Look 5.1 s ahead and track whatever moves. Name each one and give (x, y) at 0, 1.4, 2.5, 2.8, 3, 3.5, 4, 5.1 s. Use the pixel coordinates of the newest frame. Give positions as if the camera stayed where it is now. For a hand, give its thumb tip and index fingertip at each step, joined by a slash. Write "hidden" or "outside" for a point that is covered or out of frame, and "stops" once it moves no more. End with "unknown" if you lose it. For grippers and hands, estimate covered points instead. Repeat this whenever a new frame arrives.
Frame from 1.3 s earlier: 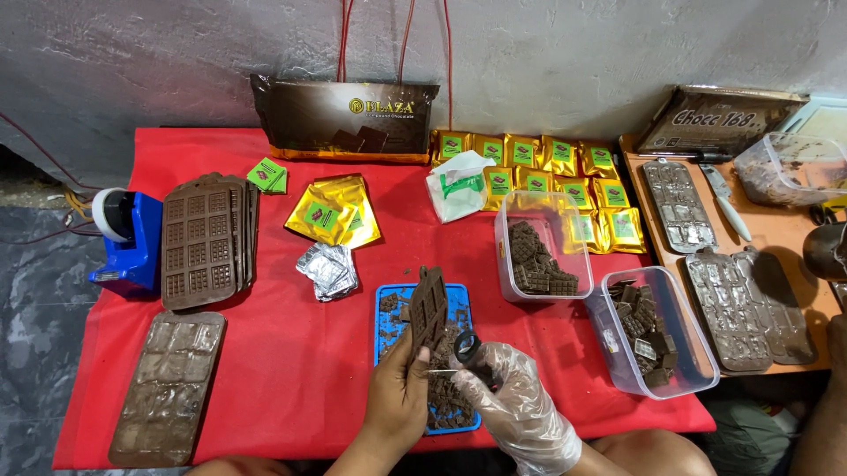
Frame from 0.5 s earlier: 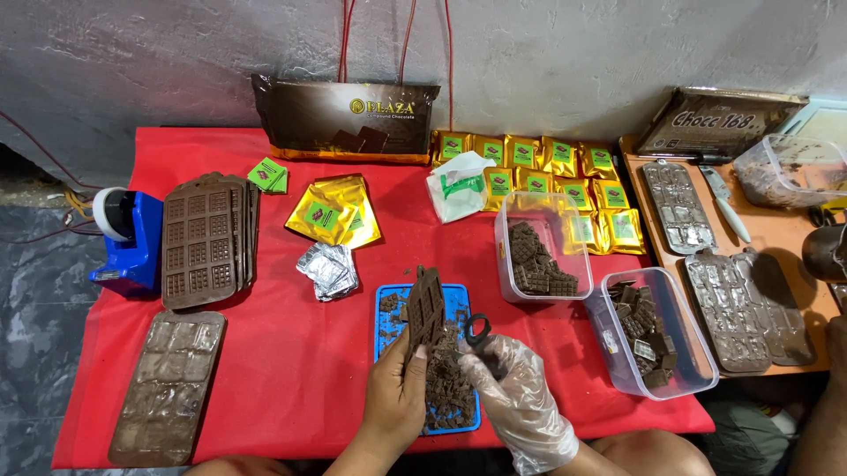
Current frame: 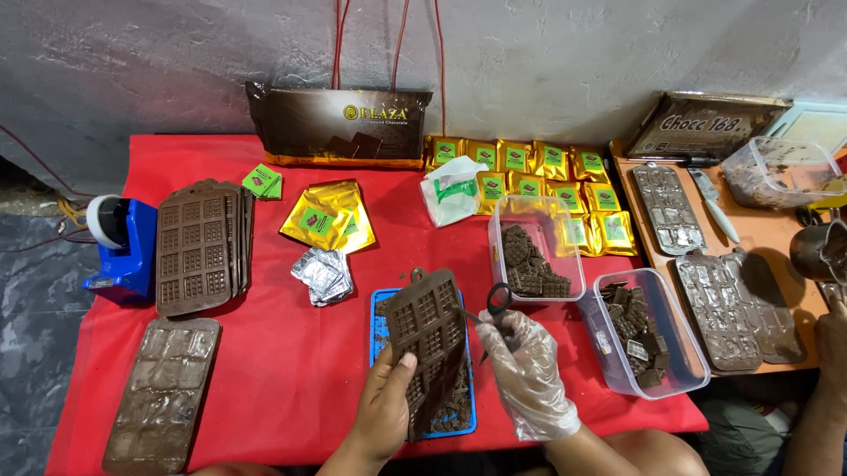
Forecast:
brown silicone chocolate mold: (426, 346) (426, 354) (429, 359) (430, 358) (430, 358) (432, 360) (435, 364) (424, 366)
small black-handled scissors: (492, 319) (467, 341) (464, 366) (463, 362) (461, 366) (461, 347) (467, 336) (472, 346)
left hand: (410, 354)/(427, 329) (403, 361)/(399, 348) (406, 356)/(431, 341) (406, 353)/(435, 341) (406, 356)/(432, 340) (410, 368)/(427, 341) (413, 385)/(432, 358) (403, 357)/(428, 344)
right hand: (483, 326)/(480, 320) (477, 348)/(476, 334) (475, 360)/(470, 353) (474, 356)/(469, 356) (473, 359)/(468, 353) (479, 351)/(480, 339) (474, 343)/(477, 330) (486, 344)/(483, 337)

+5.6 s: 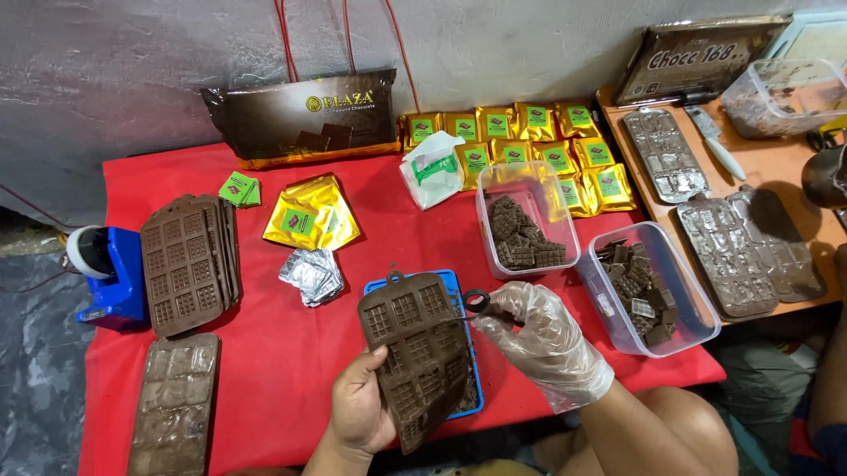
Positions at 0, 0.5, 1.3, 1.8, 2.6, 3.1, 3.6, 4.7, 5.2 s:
brown silicone chocolate mold: (416, 354) (411, 356) (398, 342) (406, 346) (407, 345) (407, 350) (406, 362) (419, 366) (426, 350)
small black-handled scissors: (475, 313) (474, 317) (464, 320) (461, 324) (462, 328) (465, 325) (474, 331) (462, 331) (479, 308)
left hand: (384, 349)/(417, 319) (374, 349)/(412, 326) (376, 357)/(392, 322) (392, 359)/(410, 320) (392, 359)/(413, 324) (391, 359)/(412, 319) (360, 345)/(385, 318) (382, 351)/(407, 326) (409, 346)/(423, 331)
right hand: (475, 318)/(482, 312) (474, 322)/(481, 314) (485, 316)/(470, 308) (479, 323)/(466, 311) (472, 324)/(464, 315) (481, 322)/(469, 312) (477, 327)/(460, 327) (460, 344)/(476, 346) (468, 322)/(469, 319)

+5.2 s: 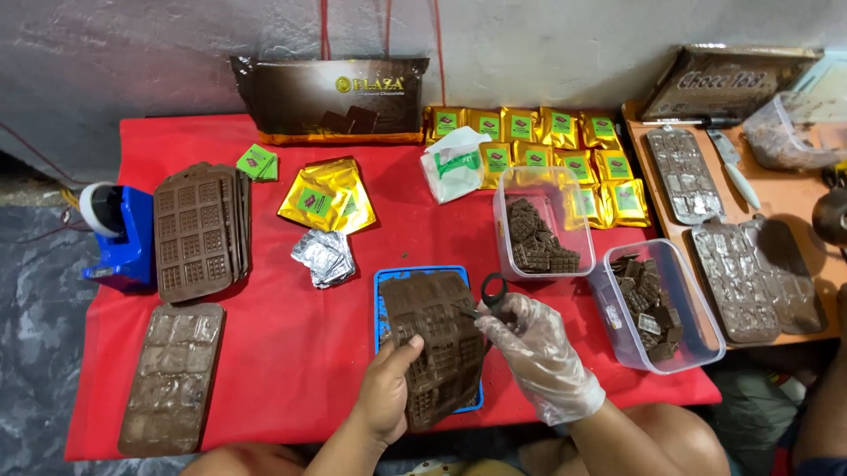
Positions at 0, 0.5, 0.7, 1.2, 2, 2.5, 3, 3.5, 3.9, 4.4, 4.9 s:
brown silicone chocolate mold: (434, 344) (417, 331) (420, 330) (421, 332) (420, 328) stops
small black-handled scissors: (491, 307) (488, 312) (477, 322) (478, 317) (469, 326) (470, 322) (469, 325) (475, 321) (469, 326) (464, 327) (476, 321)
left hand: (418, 338)/(432, 324) (400, 328)/(417, 311) (404, 329)/(419, 310) (415, 332)/(433, 310) (414, 333)/(431, 311) (411, 332)/(430, 309) (410, 332)/(422, 307) (408, 331)/(423, 304) (396, 326)/(434, 307) (393, 328)/(427, 307) (393, 327)/(427, 305)
right hand: (479, 320)/(479, 317) (485, 321)/(489, 315) (476, 329)/(480, 318) (480, 326)/(486, 324) (469, 335)/(474, 323) (471, 331)/(477, 328) (471, 332)/(476, 326) (475, 329)/(483, 335) (470, 333)/(472, 329) (468, 333)/(468, 326) (477, 327)/(483, 328)

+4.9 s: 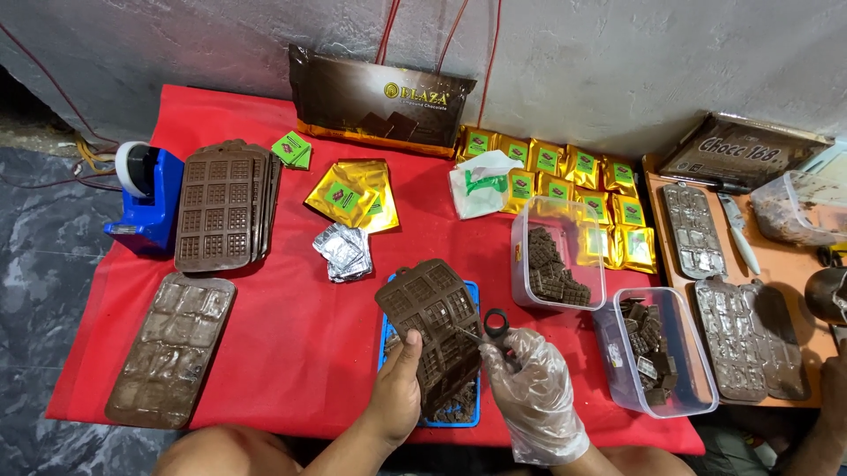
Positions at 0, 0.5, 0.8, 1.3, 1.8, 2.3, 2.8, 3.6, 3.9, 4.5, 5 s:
brown silicone chocolate mold: (433, 333) (431, 331) (432, 331) (430, 329) (433, 328) (431, 325) (396, 305) (395, 306) (399, 307) (420, 316) (431, 329)
small black-handled scissors: (491, 337) (479, 347) (485, 346) (481, 346) (485, 338) (483, 343) (501, 319) (502, 342) (504, 343) (519, 339) (488, 342)
left hand: (413, 329)/(444, 314) (412, 331)/(444, 315) (411, 331)/(438, 313) (413, 331)/(449, 316) (417, 333)/(450, 317) (415, 332)/(453, 318) (381, 318)/(413, 295) (368, 315)/(388, 300) (374, 315)/(400, 297) (395, 321)/(422, 305) (406, 326)/(432, 311)
right hand: (491, 343)/(497, 346) (479, 355)/(482, 345) (483, 354)/(489, 347) (478, 350)/(482, 348) (484, 344)/(484, 344) (479, 348)/(479, 345) (513, 332)/(513, 313) (528, 342)/(505, 332) (535, 339)/(515, 330) (508, 348)/(518, 333) (486, 349)/(489, 341)

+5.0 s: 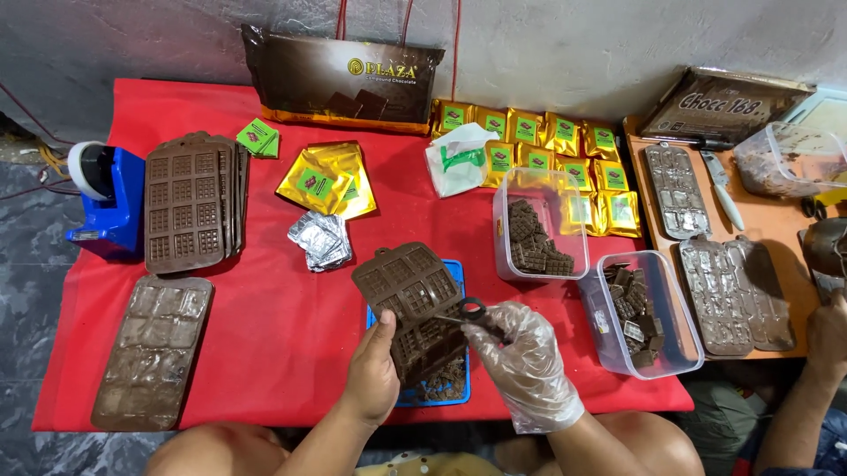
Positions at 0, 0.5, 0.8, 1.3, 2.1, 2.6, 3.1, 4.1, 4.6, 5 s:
brown silicone chocolate mold: (413, 312) (412, 311) (412, 309) (410, 314) (419, 318) (417, 316) (419, 320) (420, 322) (423, 327) (423, 330)
small black-handled scissors: (470, 320) (469, 319) (478, 310) (469, 316) (475, 331) (471, 337) (472, 338) (473, 345) (493, 324) (494, 322)
left hand: (386, 311)/(414, 293) (384, 312)/(415, 294) (384, 311)/(414, 293) (385, 312)/(416, 293) (391, 310)/(423, 299) (386, 309)/(420, 295) (389, 308)/(427, 302) (388, 308)/(425, 302) (386, 308)/(427, 304) (380, 305)/(422, 298)
right hand: (469, 327)/(472, 320) (468, 328)/(473, 317) (474, 318)/(479, 321) (471, 324)/(479, 321) (477, 334)/(473, 327) (481, 333)/(473, 329) (486, 334)/(475, 328) (489, 337)/(478, 341) (490, 324)/(486, 321) (493, 327)/(494, 314)

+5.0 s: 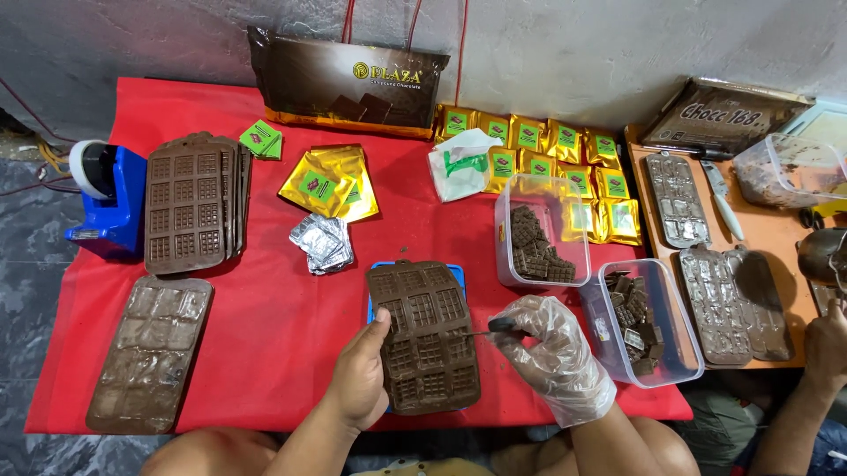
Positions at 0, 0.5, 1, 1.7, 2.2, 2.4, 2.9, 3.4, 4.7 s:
brown silicone chocolate mold: (425, 336) (424, 339) (418, 323) (421, 315) (428, 327) stops
small black-handled scissors: (496, 329) (494, 342) (493, 331) (460, 347) (461, 348) stops
left hand: (382, 310)/(424, 303) (378, 308)/(422, 303) (386, 312)/(422, 302) (406, 323)/(432, 304) (410, 322)/(437, 317) stops
right hand: (495, 334)/(496, 321) (490, 347)/(491, 338) (490, 334)/(489, 325) (475, 347)/(465, 339) (479, 353)/(466, 338) (471, 355)/(460, 346) (475, 355)/(462, 344) stops

